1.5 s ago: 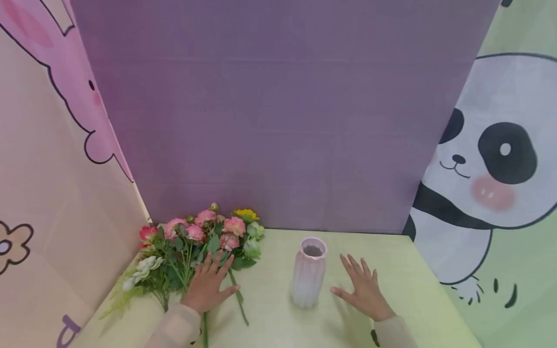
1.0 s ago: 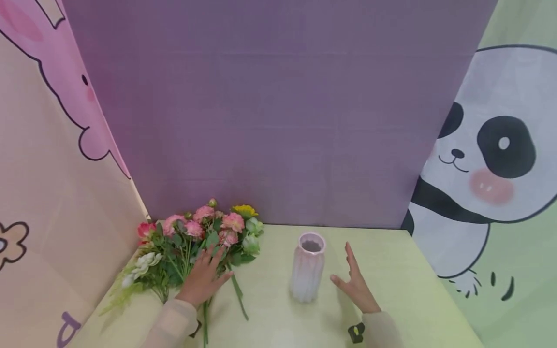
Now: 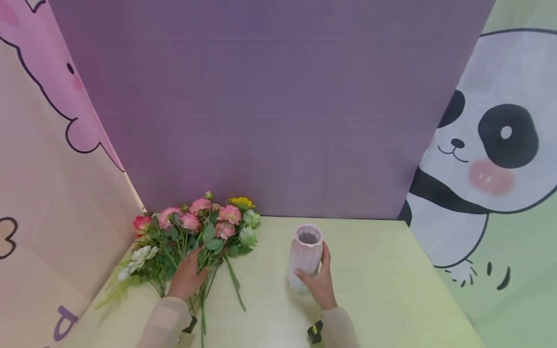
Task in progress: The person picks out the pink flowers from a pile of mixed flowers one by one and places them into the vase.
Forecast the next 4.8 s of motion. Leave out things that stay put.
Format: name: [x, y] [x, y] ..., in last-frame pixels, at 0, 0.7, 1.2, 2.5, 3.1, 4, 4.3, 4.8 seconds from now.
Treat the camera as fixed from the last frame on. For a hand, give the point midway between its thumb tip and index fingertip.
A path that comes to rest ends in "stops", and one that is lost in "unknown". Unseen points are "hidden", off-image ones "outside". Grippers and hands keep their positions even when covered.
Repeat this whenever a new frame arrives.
coral-pink peony stem with bud: [216, 226] [216, 226] [215, 227] [210, 220] [216, 212] [227, 209] [227, 208] [232, 210]
left hand: [204, 257] [203, 267] [204, 269] [204, 262] [210, 255] [221, 252] [223, 252] [229, 255]
right hand: [311, 256] [306, 259] [305, 259] [305, 262] [305, 263] [305, 262] [305, 262] [325, 261]

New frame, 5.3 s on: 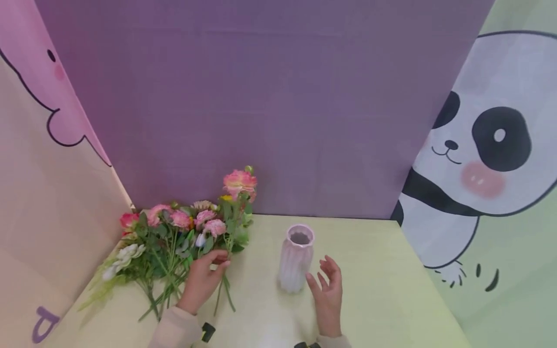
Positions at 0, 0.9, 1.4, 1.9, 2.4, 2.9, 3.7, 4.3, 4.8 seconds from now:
coral-pink peony stem with bud: [235, 210] [262, 212] [278, 219] [289, 223] [306, 222] [324, 215] [354, 211] [355, 197] [356, 185]
left hand: [231, 258] [257, 265] [270, 275] [276, 277] [281, 274] [247, 266] [200, 279] [193, 286] [199, 284]
right hand: [317, 265] [272, 287] [263, 288] [266, 289] [273, 288] [287, 281] [303, 264] [308, 249] [313, 235]

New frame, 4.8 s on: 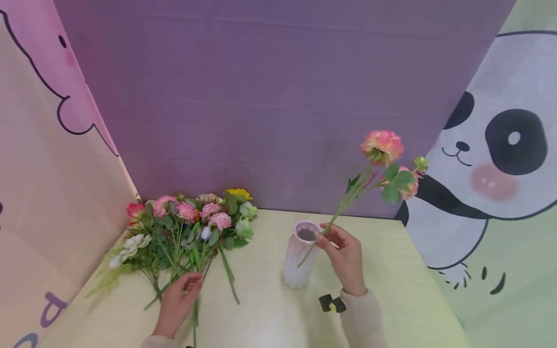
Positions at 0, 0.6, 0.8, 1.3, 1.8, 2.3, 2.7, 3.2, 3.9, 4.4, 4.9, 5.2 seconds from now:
coral-pink peony stem with bud: [366, 184] [376, 168] [376, 164] [371, 156] [368, 156] [362, 167] [359, 171] [350, 174] [341, 176] [336, 175] [327, 185] [329, 185]
right hand: [320, 232] [325, 217] [323, 214] [322, 206] [321, 207] [319, 215] [317, 221] [312, 226] stops

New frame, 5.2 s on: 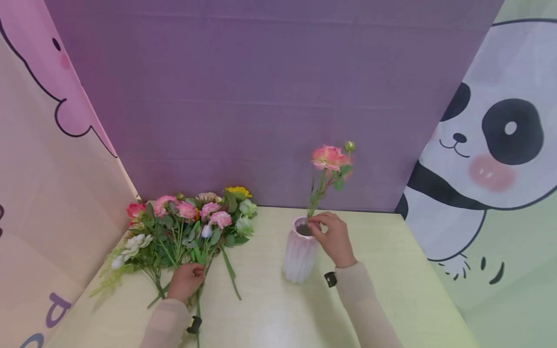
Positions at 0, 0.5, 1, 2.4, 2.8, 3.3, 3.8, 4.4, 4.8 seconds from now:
light pink peony stem with bud: [215, 230] [215, 227] [216, 222] [241, 203] [251, 203] [288, 215] [309, 226] [323, 225] [334, 225]
left hand: [205, 272] [206, 270] [212, 265] [243, 259] [253, 260] [270, 269] [283, 277] [292, 278] [286, 276]
right hand: [310, 222] [317, 221] [320, 236] [281, 272] [277, 274] [279, 265] [287, 264] [298, 263] [306, 260]

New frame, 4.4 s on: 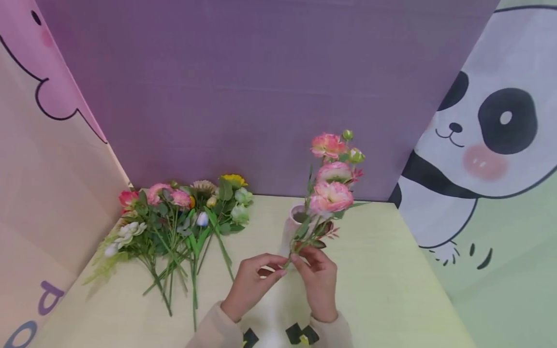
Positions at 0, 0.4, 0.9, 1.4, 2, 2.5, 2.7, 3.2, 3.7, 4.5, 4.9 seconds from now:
light pink peony stem with bud: [321, 214] [332, 214] [352, 204] [362, 198] [370, 184] [374, 178] [378, 174] [384, 169] [386, 167] [394, 156] [393, 158]
left hand: [289, 266] [283, 264] [250, 264] [227, 262] [192, 252] [173, 245] [169, 245] [162, 244] [163, 240] stops
right hand: [296, 251] [303, 248] [317, 235] [326, 227] [335, 214] [337, 206] [341, 203] [345, 196] [351, 191] [361, 177] [362, 178]

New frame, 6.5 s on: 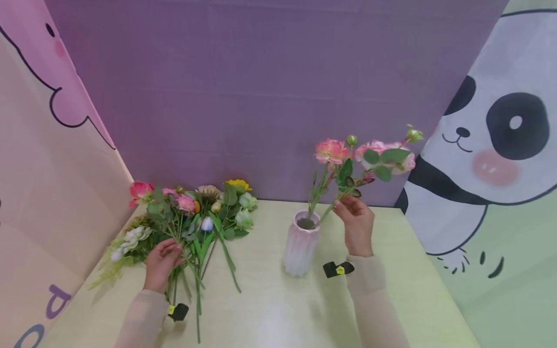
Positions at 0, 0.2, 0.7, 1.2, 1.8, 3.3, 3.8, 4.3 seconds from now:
light pink peony stem with bud: [367, 174] [363, 173] [358, 176] [355, 180] stops
deep pink rose stem: [152, 210] [155, 209] [163, 208] [176, 208] [192, 205] [258, 213] [284, 221] [296, 228]
left hand: [182, 243] [183, 243] [190, 243] [198, 246] [211, 248] [259, 273] [271, 280] [276, 283]
right hand: [338, 200] [333, 202] [331, 205] [330, 208] [335, 223] [278, 271] [274, 271] [279, 273]

